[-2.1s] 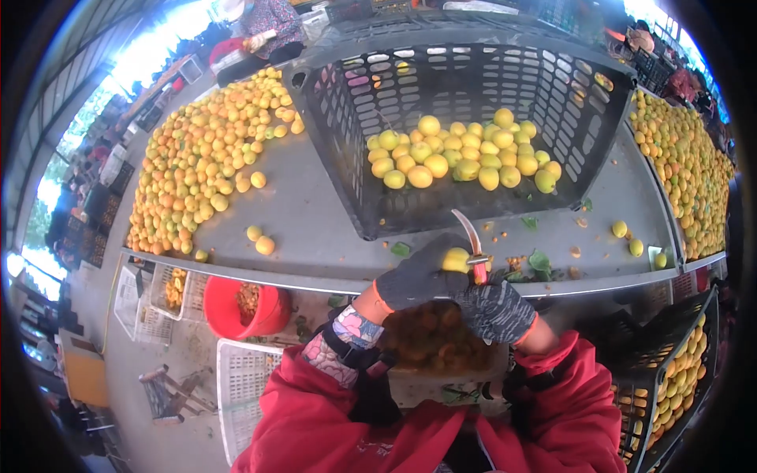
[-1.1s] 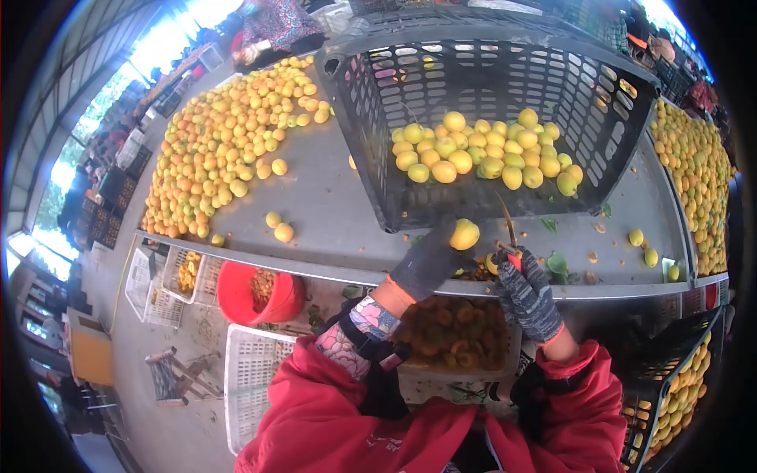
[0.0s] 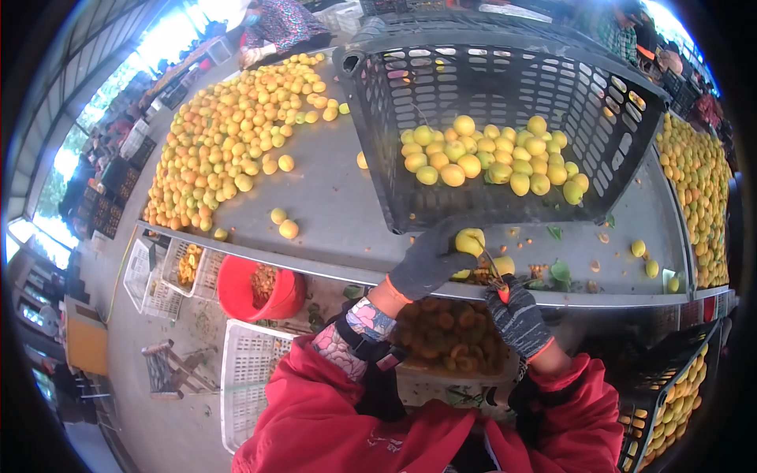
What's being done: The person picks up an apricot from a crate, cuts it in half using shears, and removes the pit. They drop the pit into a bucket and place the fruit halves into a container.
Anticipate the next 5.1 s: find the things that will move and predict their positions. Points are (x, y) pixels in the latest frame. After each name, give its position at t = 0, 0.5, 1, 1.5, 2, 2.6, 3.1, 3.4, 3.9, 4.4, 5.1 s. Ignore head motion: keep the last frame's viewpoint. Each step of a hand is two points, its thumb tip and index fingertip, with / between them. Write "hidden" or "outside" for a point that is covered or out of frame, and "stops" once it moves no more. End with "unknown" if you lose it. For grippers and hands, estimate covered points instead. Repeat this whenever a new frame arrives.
red-handled curved knife: (498, 279) (495, 285) (495, 286) (497, 278) (500, 276) (493, 283) (498, 280) (515, 287) (518, 265) (520, 259) (529, 247)
yellow apricot: (470, 242) (481, 248) (482, 251) (476, 248) (483, 245) (488, 246) (496, 253) (475, 232) (496, 272) (500, 263) hidden
left hand: (472, 263)/(474, 226) (475, 250)/(489, 237) (470, 241)/(491, 241) (482, 248)/(487, 243) (482, 238)/(490, 239) (478, 232)/(505, 247) (485, 240)/(507, 252) (476, 235)/(488, 237) (496, 275)/(503, 250) (499, 267)/(501, 238) (501, 244)/(506, 236)
right hand: (491, 300)/(500, 282) (484, 301)/(492, 286) (482, 301)/(485, 293) (485, 307)/(484, 300) (483, 302)/(484, 298) (480, 297)/(480, 287) (479, 294)/(479, 287) (494, 293)/(494, 284) (489, 294)/(500, 256) (495, 279)/(501, 253) (508, 261)/(501, 249)

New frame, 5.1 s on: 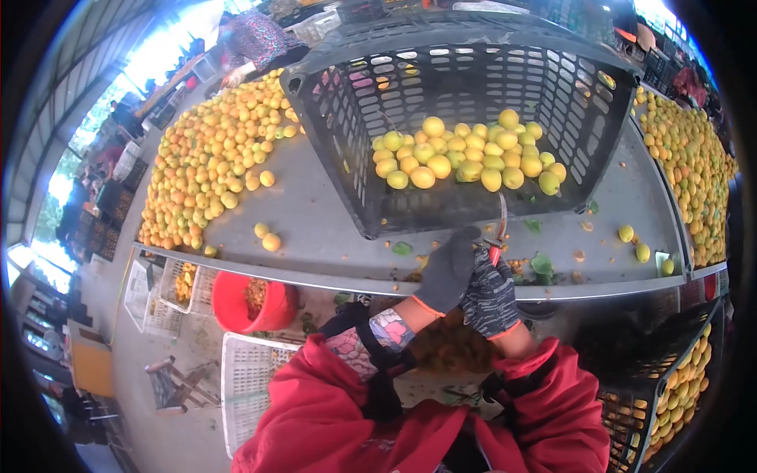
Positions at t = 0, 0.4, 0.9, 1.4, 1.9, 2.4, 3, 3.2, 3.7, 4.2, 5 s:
left hand: (466, 242)/(474, 233) (466, 242)/(470, 236) (463, 236)/(470, 225) (467, 233)/(472, 230) (473, 238)/(473, 230) (477, 242)/(474, 236) (466, 222)/(482, 236) (465, 229)/(476, 233) (476, 249)/(473, 218) (472, 240)/(473, 226) (468, 246)/(470, 228)
right hand: (475, 259)/(468, 247) (463, 274)/(469, 242) (465, 257)/(471, 239) (476, 249)/(471, 236) (467, 267)/(473, 234) (480, 245)/(472, 251) (473, 252)/(477, 238) (463, 259)/(475, 231) (467, 262)/(473, 244) (477, 258)/(476, 242) (473, 251)/(478, 229)

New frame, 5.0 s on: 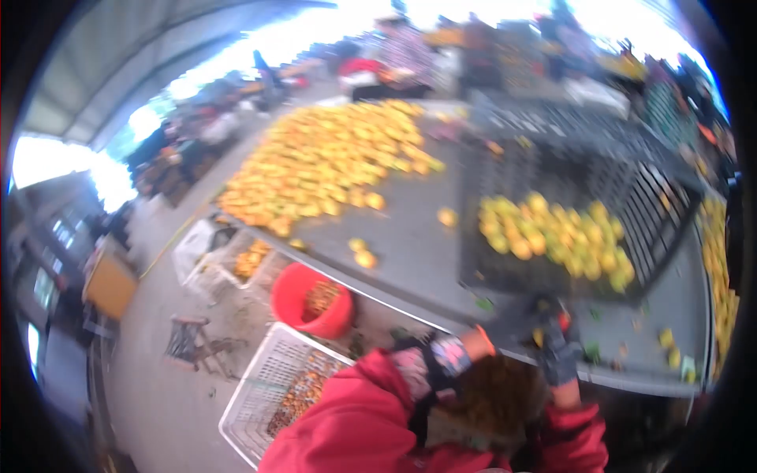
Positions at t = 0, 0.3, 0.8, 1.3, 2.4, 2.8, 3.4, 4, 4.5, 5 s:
red-handled curved knife: (564, 317) (553, 316) (557, 314) (565, 317) (563, 319) (591, 307) (577, 334) (557, 330) (562, 327) (599, 320)
yellow apricot: hidden hidden hidden hidden (539, 332) (546, 324) (532, 308) (538, 326) (538, 329) (544, 320)
yellow apricot half: hidden hidden hidden hidden hidden (563, 311) (555, 337) hidden hidden hidden
left hand: (549, 314)/(552, 300) (542, 305)/(550, 305) (536, 312)/(546, 300) (545, 316)/(549, 313) (538, 337)/(548, 307) (546, 322)/(552, 307) (527, 289)/(535, 306) (538, 301)/(547, 324) (542, 304)/(545, 336) (543, 305)/(553, 326)
right hand: (549, 320)/(557, 303) (539, 323)/(548, 306) (541, 318)/(543, 305) (544, 323)/(551, 315) (541, 324)/(545, 320) (558, 320)/(563, 307) (552, 349)/(556, 335) (535, 340)/(547, 324) (542, 328)/(545, 323) (575, 319)/(575, 320)

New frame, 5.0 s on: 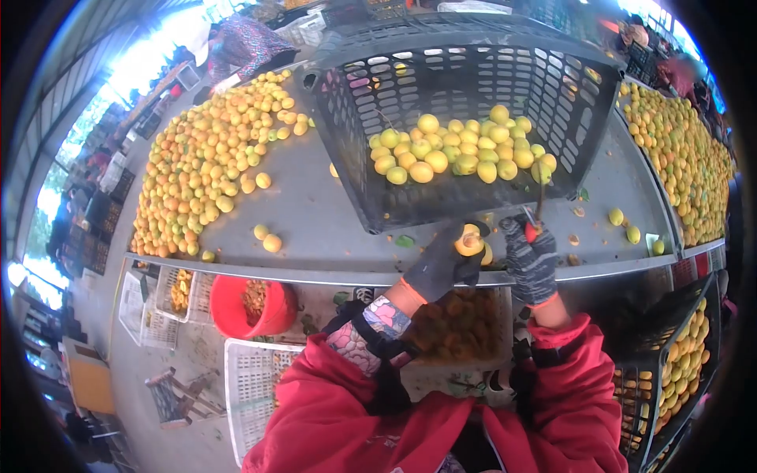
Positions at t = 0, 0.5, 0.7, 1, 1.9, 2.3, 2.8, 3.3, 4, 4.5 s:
red-handled curved knife: (533, 222) (547, 232) (570, 215) (569, 219) (538, 222) (530, 230) (537, 218) (523, 236) (556, 224) (526, 238)
yellow apricot: (470, 241) (468, 240) (477, 248) (484, 256) (486, 266) (479, 267) (480, 268) (478, 273) (480, 252) (474, 272)
left hand: (462, 226)/(483, 243) (481, 260)/(480, 236) (489, 268)/(492, 246) (491, 272)/(494, 241) (482, 245)/(494, 249) (482, 241)/(493, 252) (484, 245)/(491, 255) (489, 251)/(490, 260) (503, 272)/(500, 250) (492, 269)/(504, 255)
right hand: (505, 229)/(506, 230) (518, 237)/(515, 235) (546, 208)/(541, 222) (532, 214)/(535, 208) (492, 236)/(498, 212) (485, 243)/(487, 225) (489, 242)/(495, 215) (484, 249)/(484, 226) (521, 214)/(512, 222) (500, 232)/(496, 231)

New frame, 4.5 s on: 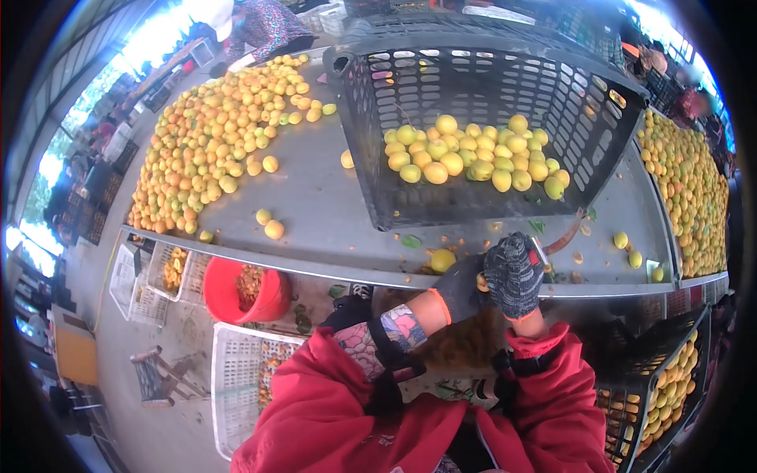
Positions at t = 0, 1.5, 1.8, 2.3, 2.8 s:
red-handled curved knife: (539, 253) (551, 236) (548, 237) (546, 234) (563, 233)
yellow apricot: (483, 281) (470, 253) (481, 313) hidden hidden
yellow apricot: (441, 260) hidden hidden (450, 255) (483, 236)
left hand: (501, 280)/(514, 267) (487, 272)/(484, 245) (479, 262)/(487, 258) (458, 268)/(439, 248) (481, 251)/(484, 219)
right hand: (514, 244)/(510, 243) (519, 236)/(518, 231) (521, 239)/(522, 230) (521, 236)/(519, 234) (541, 232)/(536, 234)

